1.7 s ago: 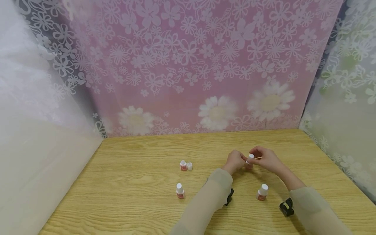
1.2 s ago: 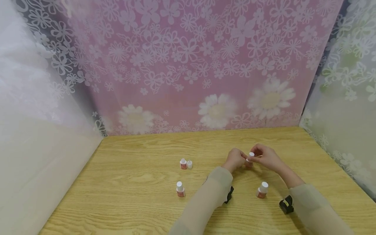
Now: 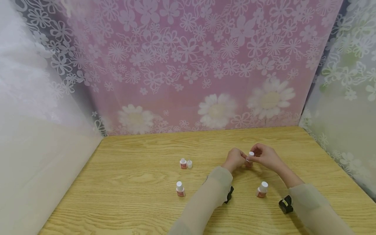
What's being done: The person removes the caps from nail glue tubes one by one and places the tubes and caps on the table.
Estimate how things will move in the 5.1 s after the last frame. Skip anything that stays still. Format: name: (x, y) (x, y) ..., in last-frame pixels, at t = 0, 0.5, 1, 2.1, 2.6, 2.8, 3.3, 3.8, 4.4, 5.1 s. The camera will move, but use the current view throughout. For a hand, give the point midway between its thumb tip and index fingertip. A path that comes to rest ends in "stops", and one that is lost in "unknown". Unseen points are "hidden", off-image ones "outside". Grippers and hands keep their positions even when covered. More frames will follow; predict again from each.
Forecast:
white nail glue cap: (251, 155) (251, 154) (252, 151) (256, 146) (255, 148) (256, 148) (256, 148) (258, 147) stops
right hand: (252, 155) (252, 154) (254, 150) (257, 145) (256, 147) (257, 147) (257, 147) (259, 145) (262, 143) (263, 146)

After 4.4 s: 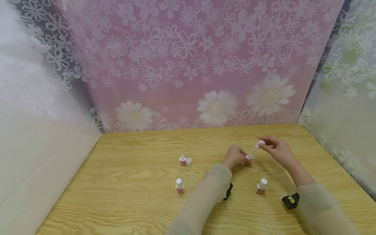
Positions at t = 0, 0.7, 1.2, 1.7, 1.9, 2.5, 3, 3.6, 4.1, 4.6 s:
white nail glue cap: (260, 144) (260, 144) (260, 145) (260, 145) (260, 144) (260, 144) (260, 145) (260, 148) (259, 150) (257, 153)
right hand: (262, 141) (263, 143) (263, 145) (265, 147) (265, 147) (264, 148) (263, 144) (263, 146) (261, 150) (259, 153)

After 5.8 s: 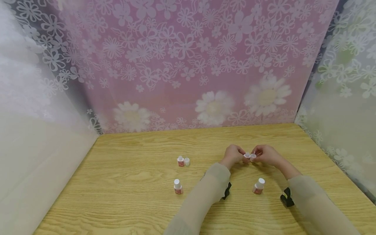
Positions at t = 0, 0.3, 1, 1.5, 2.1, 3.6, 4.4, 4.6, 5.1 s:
left hand: (251, 158) (251, 158) (251, 159) (251, 156) (250, 147) (203, 166) (179, 178) (178, 181) (182, 187)
right hand: (255, 157) (255, 157) (255, 158) (258, 152) (259, 149) (235, 163) (200, 172) (193, 173) (181, 180)

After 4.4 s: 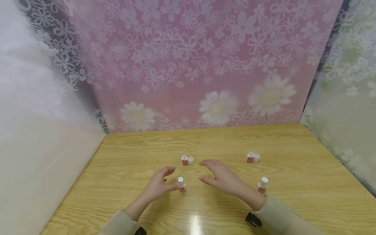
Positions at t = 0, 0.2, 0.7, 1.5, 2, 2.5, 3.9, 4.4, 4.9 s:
left hand: (182, 176) (182, 179) (186, 185) stops
right hand: (204, 170) (196, 171) (185, 178) (183, 182) stops

